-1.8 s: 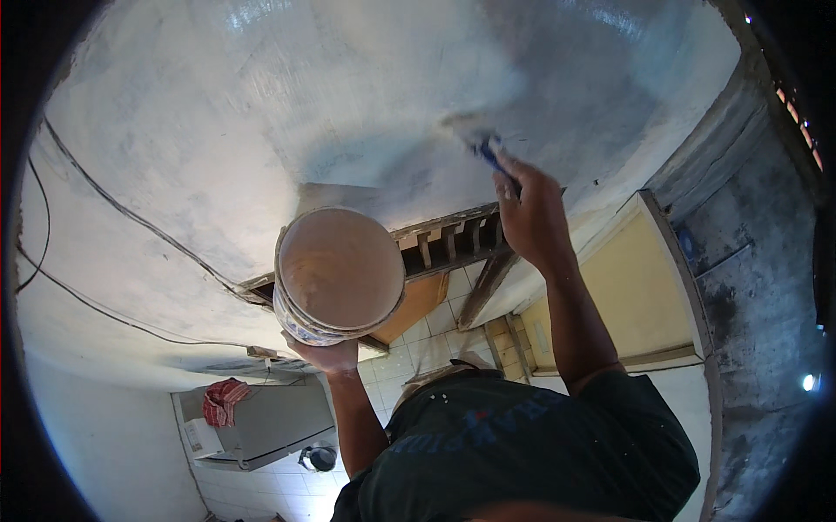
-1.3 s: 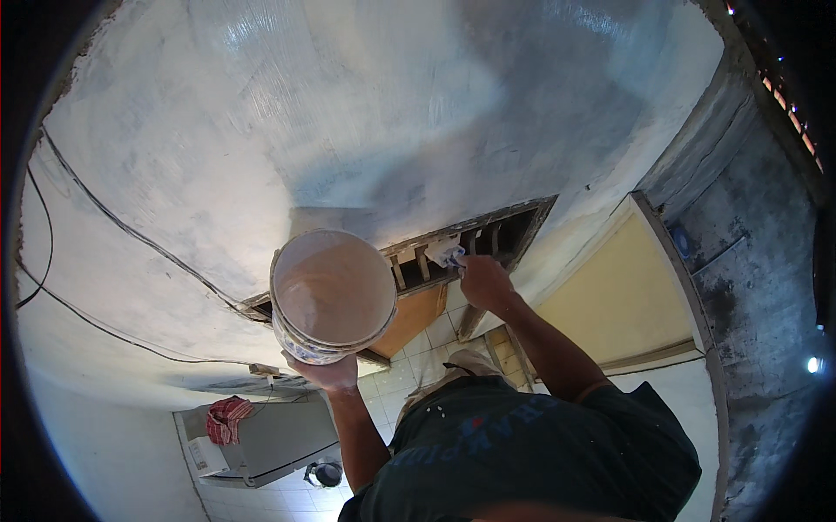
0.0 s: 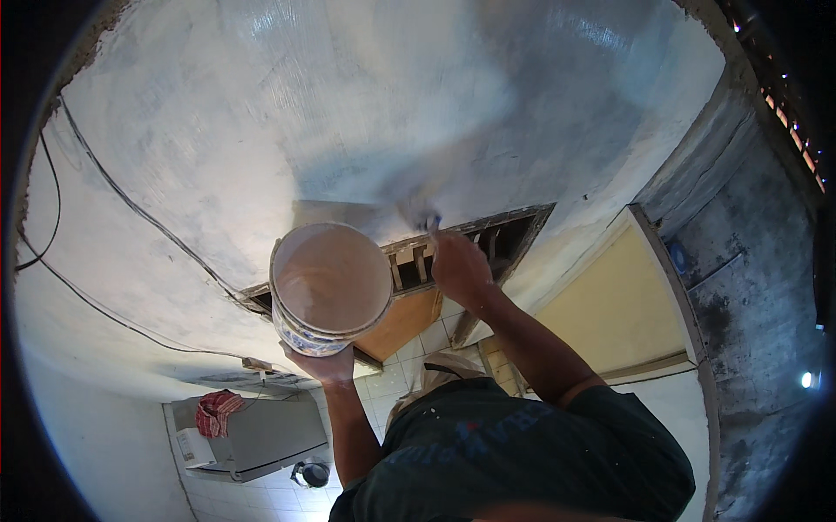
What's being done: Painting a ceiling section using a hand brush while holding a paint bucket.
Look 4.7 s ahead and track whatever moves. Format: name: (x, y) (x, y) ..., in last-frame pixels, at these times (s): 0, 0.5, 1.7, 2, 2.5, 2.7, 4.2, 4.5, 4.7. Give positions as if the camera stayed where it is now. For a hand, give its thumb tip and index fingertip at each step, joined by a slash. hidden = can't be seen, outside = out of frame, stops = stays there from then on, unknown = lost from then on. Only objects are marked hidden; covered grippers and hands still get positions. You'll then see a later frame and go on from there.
white plastic paint bucket: (329, 287) (328, 282) (350, 285) (357, 277) (379, 272) stops
blue-handled paintbrush: (428, 221) (471, 123) (484, 182) (482, 156) (532, 121) (515, 136) (522, 187) (507, 232) (542, 129)
left hand: (307, 330)/(294, 306) (298, 335)/(292, 303) (302, 333)/(319, 297) (330, 318)/(324, 289) (411, 309)/(340, 284) (418, 304)/(347, 280) (413, 304)/(356, 280) (390, 311)/(350, 288) (407, 308)/(344, 291)
right hand: (447, 246)/(442, 220) (483, 164)/(479, 137) (497, 209)/(490, 188) (494, 203)/(490, 174) (534, 156)/(532, 140) (524, 182)/(525, 156) (525, 222)/(527, 197) (518, 251)/(513, 237) (558, 151)/(553, 130)

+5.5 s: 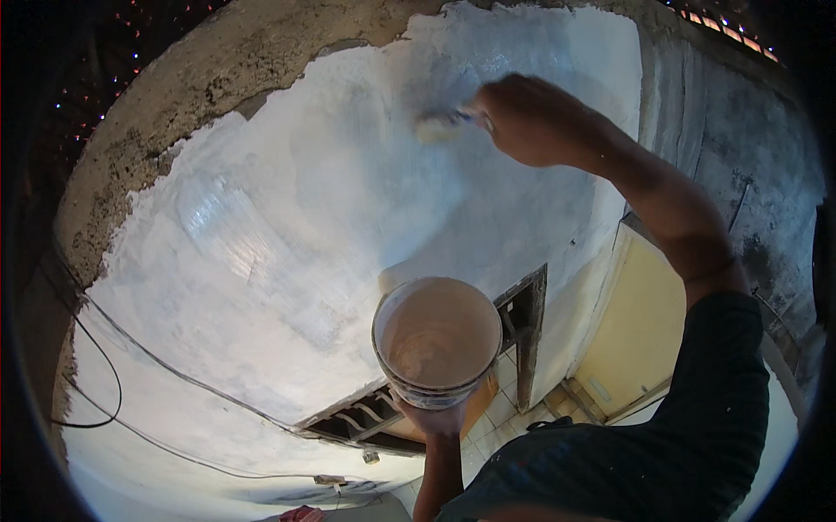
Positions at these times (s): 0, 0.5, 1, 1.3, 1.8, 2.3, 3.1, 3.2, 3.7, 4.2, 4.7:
white plastic paint bucket: (436, 341) (413, 351) (419, 350) (405, 351) (400, 346) (391, 351) (374, 351) (376, 343) (376, 331) (367, 329) (366, 336)
blue-handled paintbrush: (457, 117) (488, 242) (395, 19) (446, 186) (388, 83) (444, 270) (403, 363) (403, 353) (407, 230) (404, 93) (382, 72)
left hand: (393, 390)/(418, 351) (377, 399)/(393, 364) (370, 397)/(387, 360) (364, 403)/(378, 366) (355, 402)/(370, 362) (361, 409)/(360, 371) (322, 415)/(332, 382) (319, 412)/(330, 369) (324, 403)/(330, 359) (378, 381)/(320, 378) (346, 400)/(325, 369)
right hand: (493, 128)/(478, 121) (513, 266)/(503, 245) (463, 59)/(444, 52) (479, 213)/(454, 186) (438, 96)/(436, 95) (479, 251)/(474, 247) (420, 339)/(417, 341) (425, 330)/(419, 332) (455, 225)/(442, 224) (460, 134)/(431, 104) (438, 111)/(439, 103)

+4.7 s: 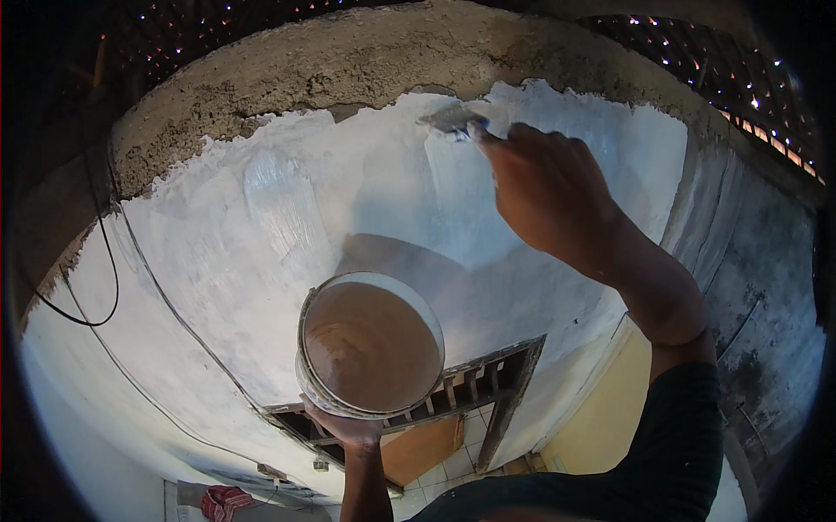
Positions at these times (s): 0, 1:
white plastic paint bucket: (370, 346) (338, 353)
blue-handled paintbrush: (466, 125) (465, 262)
left hand: (332, 395)/(321, 362) (297, 401)/(313, 366)
right hand: (500, 173)/(503, 167) (477, 297)/(466, 276)

